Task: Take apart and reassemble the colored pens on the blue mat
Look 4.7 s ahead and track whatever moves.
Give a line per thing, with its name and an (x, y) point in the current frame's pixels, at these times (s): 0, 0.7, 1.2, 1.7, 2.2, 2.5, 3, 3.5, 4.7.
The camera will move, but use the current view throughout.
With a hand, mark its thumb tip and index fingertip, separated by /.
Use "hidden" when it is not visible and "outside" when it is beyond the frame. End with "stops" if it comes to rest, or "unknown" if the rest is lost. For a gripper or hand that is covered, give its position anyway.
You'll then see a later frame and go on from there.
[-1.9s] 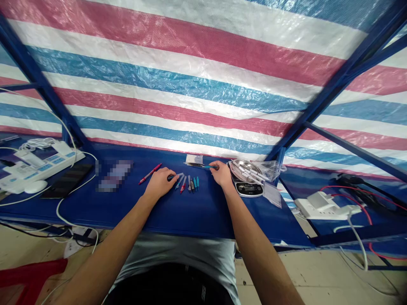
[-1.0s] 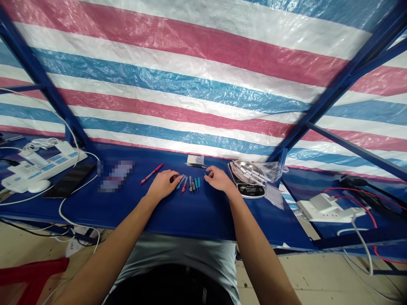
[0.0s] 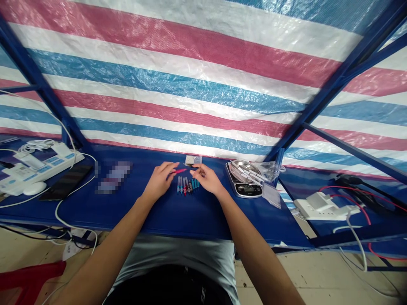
red pen (clear barrel with red clicker): (177, 172) (183, 172) (182, 173) (181, 174) (174, 168) (171, 172) (170, 172) (172, 175) (177, 181)
red pen grip section: (182, 170) (194, 171) (195, 172) (194, 174) (203, 167) (205, 168) (204, 166) (208, 169) (202, 183)
left hand: (175, 173)/(180, 164) (180, 175)/(179, 171) (179, 174)/(178, 172) (179, 175)/(179, 173) (174, 171)/(172, 170) (172, 173)/(171, 172) (171, 173)/(170, 173) (172, 176)/(169, 177) (174, 173)/(171, 178)
right hand: (192, 172)/(192, 167) (196, 169)/(195, 168) (194, 175)/(194, 169) (195, 174)/(195, 172) (201, 166)/(202, 166) (201, 167)/(203, 167) (205, 165)/(205, 166) (211, 170)/(211, 170) (204, 170)/(202, 171)

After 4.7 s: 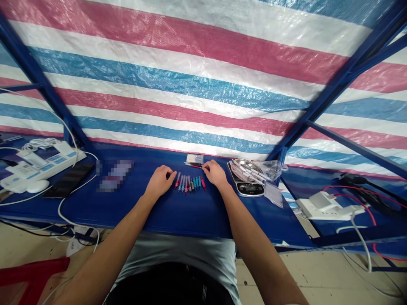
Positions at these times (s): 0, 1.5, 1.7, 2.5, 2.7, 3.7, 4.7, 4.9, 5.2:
red pen (clear barrel with red clicker): (178, 180) (183, 161) (186, 160) (189, 164) (182, 164) (184, 164) (188, 167) (187, 168) (185, 161)
red pen grip section: (203, 182) (203, 182) (203, 182) (203, 182) (204, 183) (206, 176) (204, 164) (200, 166) (197, 163)
thin pen refill: (197, 167) (193, 161) (196, 157) (194, 163) (184, 154) (191, 162) hidden hidden hidden
left hand: (175, 172)/(172, 177) (186, 157)/(187, 156) (188, 161)/(192, 159) (191, 165)/(194, 168) (185, 158)/(187, 158) (187, 165)/(190, 164) (190, 170)/(196, 167) (192, 171)/(194, 164) (187, 162)/(184, 156)
right hand: (205, 168)/(203, 169) (203, 158)/(200, 155) (206, 150)/(201, 153) (195, 162)/(193, 161) (200, 181)/(207, 179) (206, 182)/(206, 178) (200, 166)/(201, 164) (198, 168)/(199, 166) (196, 165)/(199, 162)

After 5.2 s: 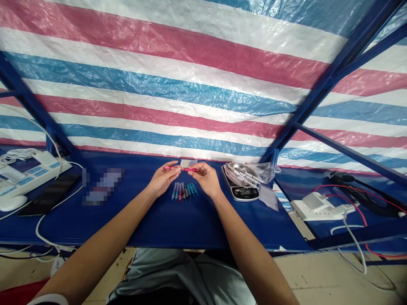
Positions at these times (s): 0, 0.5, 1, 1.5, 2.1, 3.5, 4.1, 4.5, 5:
red pen (clear barrel with red clicker): (177, 168) (177, 169) (176, 169) (178, 169) hidden (152, 181) stops
red pen grip section: (190, 169) (187, 170) (186, 170) (181, 174) hidden hidden hidden (159, 171) (159, 171)
blue pen (clear barrel with blue clicker): (174, 191) (174, 191) (174, 191) (174, 191) (174, 191) (173, 173) (180, 172) (180, 174) (180, 176)
teal pen grip section: (195, 188) (195, 188) (195, 188) (195, 188) (195, 188) (198, 186) (193, 168) (194, 168) (189, 174)
left hand: (180, 169)/(177, 163) (180, 170)/(177, 160) (181, 170)/(178, 160) (176, 165)/(172, 158) (165, 172)/(164, 169) (177, 166)/(179, 164) (182, 171)/(185, 171) (183, 175)/(185, 175) (184, 178)/(189, 174)
right hand: (189, 172)/(192, 168) (190, 170)/(190, 173) (189, 172)/(191, 169) (190, 168)/(187, 176) (195, 173)/(192, 174) (198, 184)/(198, 181) (197, 168)/(199, 165) (197, 168)/(198, 164) (190, 176)/(192, 171)

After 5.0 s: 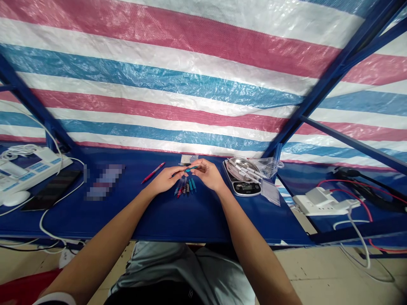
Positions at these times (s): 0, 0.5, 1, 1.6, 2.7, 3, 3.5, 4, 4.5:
blue pen (clear barrel with blue clicker): (181, 171) (179, 171) (180, 171) (180, 163) (158, 165) (151, 171) stops
second blue pen (clear barrel with blue clicker): (178, 186) (178, 186) (178, 186) (178, 186) (178, 186) (177, 186) (181, 177) (179, 169) (175, 165)
left hand: (184, 173)/(190, 169) (184, 173)/(186, 164) (185, 173)/(186, 165) (180, 164)/(178, 161) (166, 166)/(163, 165) (182, 182)/(182, 179) (180, 180)/(182, 178) (182, 171)/(184, 168) (176, 161)/(177, 157)
right hand: (191, 171)/(192, 166) (190, 171)/(193, 173) (190, 171)/(192, 171) (195, 167)/(196, 164) (196, 170)/(193, 171) (195, 173)/(193, 173) (194, 173)/(191, 174) (192, 171)/(193, 168) (199, 184)/(200, 178)

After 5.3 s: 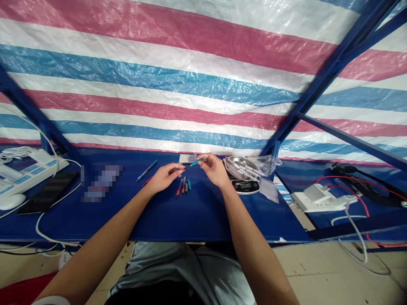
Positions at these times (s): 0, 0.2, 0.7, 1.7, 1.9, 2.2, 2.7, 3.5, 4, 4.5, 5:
second blue pen (clear barrel with blue clicker): (177, 169) (176, 168) (175, 163) (173, 162) (173, 162) (174, 162) (169, 164) (150, 174) stops
clear pen barrel with pink-red clicker: (180, 187) (180, 187) (180, 187) (180, 187) (180, 187) (180, 187) (180, 187) (179, 180) (172, 172) (173, 168) (180, 186)
teal pen grip section: (195, 163) (189, 167) (187, 164) (186, 165) (185, 166) (187, 164) (176, 161) hidden hidden hidden hidden
left hand: (183, 172)/(185, 168) (182, 172)/(182, 164) (178, 165)/(177, 162) (178, 164)/(177, 162) (178, 164)/(178, 162) (178, 165)/(178, 157) (173, 166)/(174, 164) (180, 180)/(185, 176) (176, 172)/(179, 169) (180, 168)/(180, 164) (183, 181)/(185, 174)
right hand: (198, 162)/(198, 159) (194, 168)/(195, 163) (190, 166)/(193, 161) (188, 165)/(188, 165) (188, 166)/(188, 168) (191, 162)/(191, 170) (187, 167)/(189, 167) (195, 168)/(192, 168) (196, 170)/(190, 170) (191, 168)/(188, 161) (196, 170)/(197, 172)

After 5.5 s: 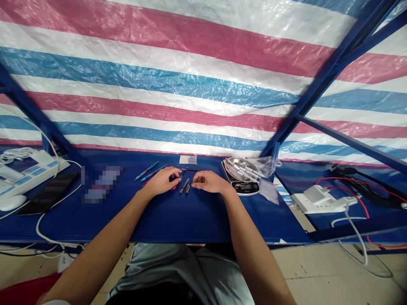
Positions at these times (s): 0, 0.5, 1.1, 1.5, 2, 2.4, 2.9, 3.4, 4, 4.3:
clear pen barrel with pink-red clicker: (177, 176) (178, 175) (178, 176) (172, 164) (174, 166) (175, 165) (175, 166) (175, 166) (174, 169) (156, 164)
teal pen grip section: (193, 184) (199, 169) (196, 173) (192, 166) (187, 166) (188, 166) (185, 168) (186, 166) (182, 166) (160, 161)
left hand: (181, 179)/(183, 174) (181, 178)/(183, 173) (181, 177)/(183, 176) (177, 166)/(175, 160) (179, 167)/(179, 163) (180, 166)/(180, 164) (182, 166)/(181, 166) (181, 167)/(179, 161) (179, 169)/(179, 166) (159, 166)/(157, 165)
right hand: (194, 185)/(195, 184) (201, 170)/(199, 168) (198, 171)/(197, 171) (196, 168)/(198, 163) (189, 168)/(193, 164) (189, 169)/(190, 165) (188, 168)/(189, 170) (191, 163)/(191, 169) (188, 168)/(188, 163) (194, 171)/(192, 169)

